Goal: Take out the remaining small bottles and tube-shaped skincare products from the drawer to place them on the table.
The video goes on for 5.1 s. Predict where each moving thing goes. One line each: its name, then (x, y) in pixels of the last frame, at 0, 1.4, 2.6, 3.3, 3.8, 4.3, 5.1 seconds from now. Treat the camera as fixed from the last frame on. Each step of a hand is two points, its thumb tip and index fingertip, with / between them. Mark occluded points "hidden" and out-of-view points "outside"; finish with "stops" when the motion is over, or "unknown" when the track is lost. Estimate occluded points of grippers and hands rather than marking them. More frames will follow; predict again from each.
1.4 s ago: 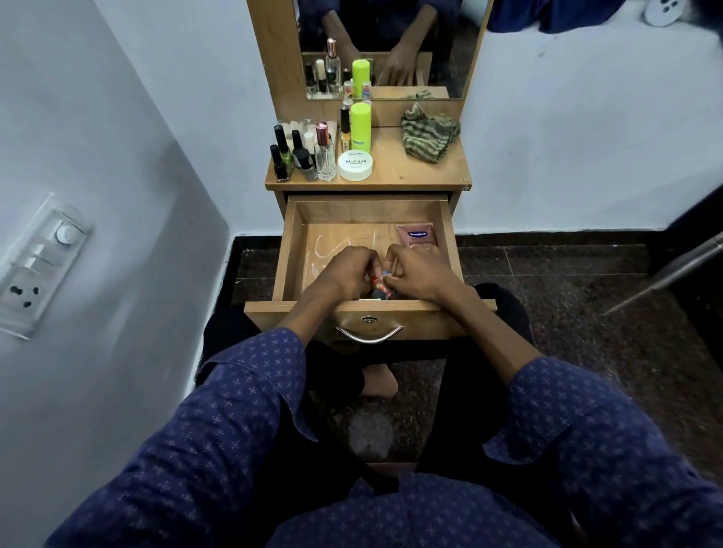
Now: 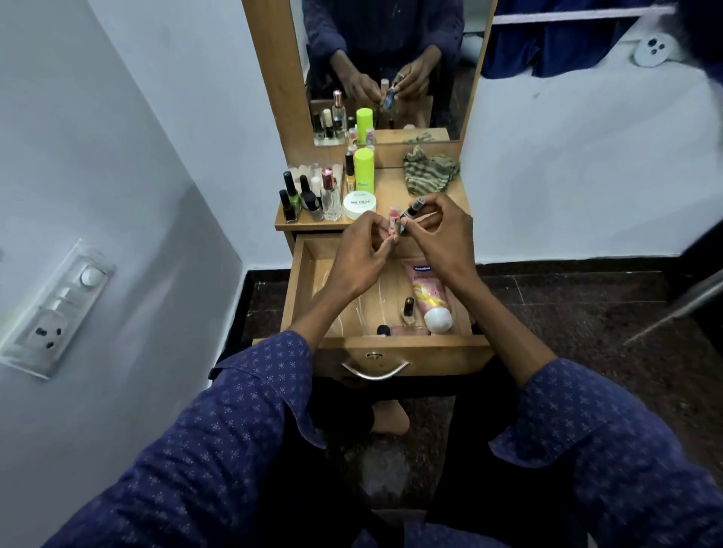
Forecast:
small orange-pink spray bottle: (393, 224) (386, 163) (384, 155) stops
small blue spray bottle with black top: (409, 215) (396, 167) (397, 158) stops
clear square bottle with dark cap: (384, 331) (384, 331) (384, 331) (379, 315) (376, 304) (383, 292) (385, 187)
slim yellowish bottle with black cap: (408, 311) (408, 311) (408, 311) (407, 311) (412, 300) (411, 288) (404, 174)
left hand: (393, 237)/(388, 232) (385, 147)/(378, 153) (391, 304)/(390, 306) (389, 327)/(389, 319) (383, 322)/(381, 307) (379, 287)/(379, 273) (380, 189)/(390, 176)
right hand: (405, 220)/(415, 210) (398, 163)/(399, 153) (401, 320)/(408, 300) (410, 328)/(404, 307) (409, 315)/(408, 297) (406, 302)/(411, 277) (402, 190)/(406, 180)

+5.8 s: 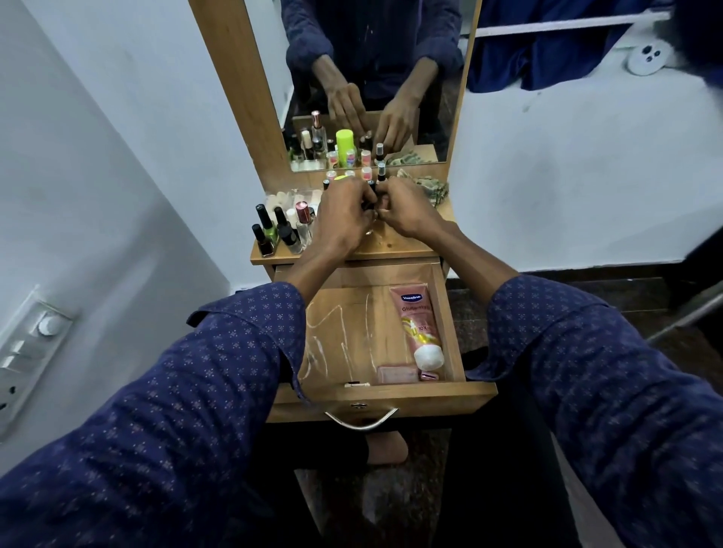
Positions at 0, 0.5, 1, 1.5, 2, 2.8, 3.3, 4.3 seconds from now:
pink glass perfume bottle: (403, 375) (403, 375) (403, 375) (385, 374) (386, 372) (383, 332) (378, 319) (374, 226)
left hand: (367, 213)/(374, 204) (379, 233)/(379, 224) (380, 342)/(383, 348) (380, 360)/(384, 369) (378, 364)/(383, 362) (360, 343)/(372, 329) (374, 329)/(376, 319) (391, 350)/(390, 356)
right hand: (386, 211)/(378, 212) (389, 282)/(385, 282) (399, 370)/(395, 367) (387, 373)/(399, 369) (391, 371)/(396, 367) (403, 318)/(407, 315) (376, 316)/(389, 312) (382, 244)/(390, 229)

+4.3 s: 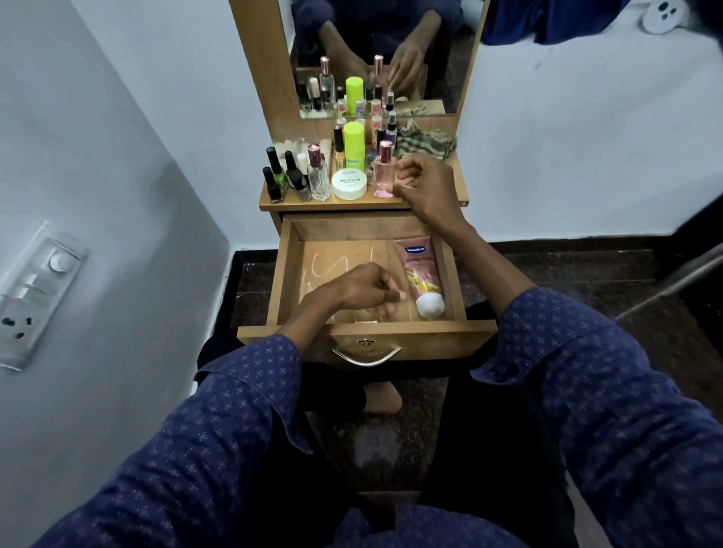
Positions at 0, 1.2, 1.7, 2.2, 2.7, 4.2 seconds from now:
tiny peach bottle with black cap: hidden hidden (336, 317) (353, 235) (361, 191) (366, 183)
pink Vaseline lotion tube: (421, 277) (416, 273) (413, 271) (420, 293) stops
left hand: (396, 296)/(395, 301) (315, 321)/(307, 323) (322, 315)/(324, 317) (349, 238)/(351, 235) (358, 206)/(354, 190) (382, 257)/(388, 250)
right hand: (392, 192)/(400, 177) (416, 286)/(419, 276) (406, 294)/(414, 282) (361, 239)/(366, 234) (368, 193)/(370, 188) (420, 224)/(413, 220)

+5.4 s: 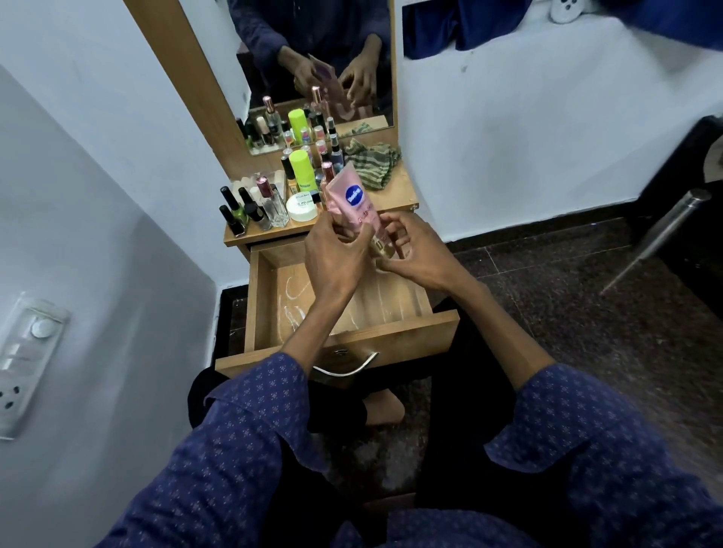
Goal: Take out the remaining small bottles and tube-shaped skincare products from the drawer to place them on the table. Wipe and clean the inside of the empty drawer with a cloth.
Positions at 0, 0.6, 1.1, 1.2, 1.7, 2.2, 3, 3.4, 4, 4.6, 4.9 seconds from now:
pink Vaseline lotion tube: (359, 211) (356, 158) stops
green striped cloth: (373, 163) (373, 163) (373, 163) (376, 172) (393, 171) (358, 243) (296, 287) (298, 322) (314, 325) (342, 305) (305, 283)
left hand: (370, 221)/(354, 225) (359, 214)/(359, 190) (352, 224)/(356, 204) (350, 235)/(357, 218) (348, 254)/(361, 243) (276, 280)/(273, 260) (276, 302)/(257, 271) (266, 316)/(258, 274) (270, 316)/(255, 273) stops
right hand: (373, 259)/(382, 220) (361, 203)/(361, 168) (386, 184)/(369, 160) (371, 181)/(357, 156) (406, 180)/(400, 169) (365, 253)/(370, 234) (299, 290)/(294, 275) (299, 334)/(293, 327) (325, 328)/(303, 324) (357, 304)/(337, 302) (311, 275)/(307, 276)

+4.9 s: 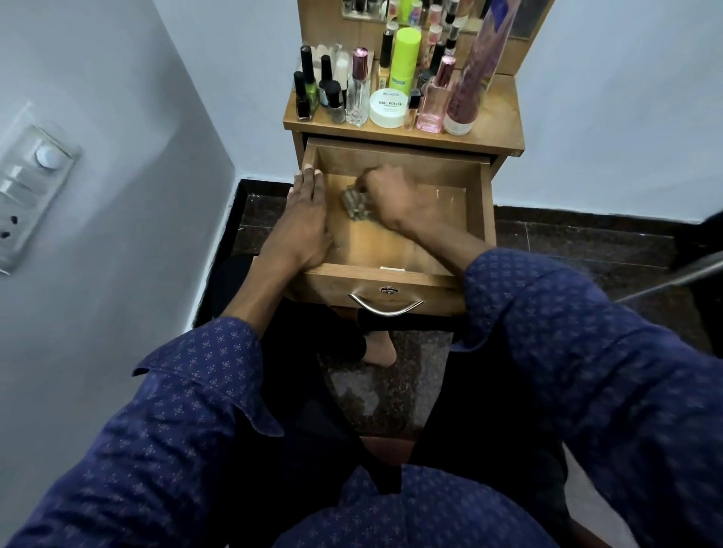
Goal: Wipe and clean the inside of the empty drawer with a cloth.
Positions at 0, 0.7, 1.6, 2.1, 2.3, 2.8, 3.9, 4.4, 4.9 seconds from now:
green striped cloth: (358, 202) (430, 204) (384, 213) (430, 262) (424, 228) (419, 196) (327, 247) (437, 262) (336, 254)
left hand: (318, 229)/(312, 170) (316, 226)/(312, 172) (320, 225)/(311, 171) (320, 227)/(310, 173) (319, 227)/(311, 172) (316, 227)/(311, 172) (313, 218)/(311, 176) (307, 215)/(307, 182) (312, 194)/(311, 181)
right hand: (371, 195)/(364, 195) (443, 188)/(443, 196) (389, 206)/(386, 200) (448, 263)/(440, 269) (439, 225)/(441, 221) (433, 191)/(436, 190) (340, 253)/(336, 259) (427, 261)/(433, 274) (331, 261)/(326, 261)

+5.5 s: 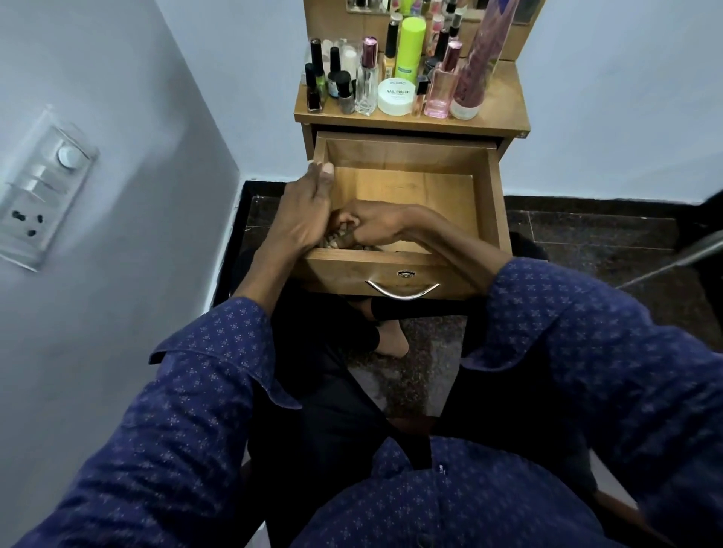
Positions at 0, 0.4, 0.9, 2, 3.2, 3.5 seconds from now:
green striped cloth: (340, 238) (395, 237) (398, 239) (323, 232) (322, 217) (323, 143)
left hand: (331, 163)/(328, 176) (346, 188)/(325, 168) (345, 186)/(327, 167) (250, 131)/(277, 155) (274, 133)/(319, 166) (324, 165)/(313, 149)
right hand: (338, 247)/(332, 248) (413, 242)/(399, 246) (424, 239)/(408, 243) (311, 222)/(315, 221) (331, 194)/(310, 186) (334, 161)/(328, 151)

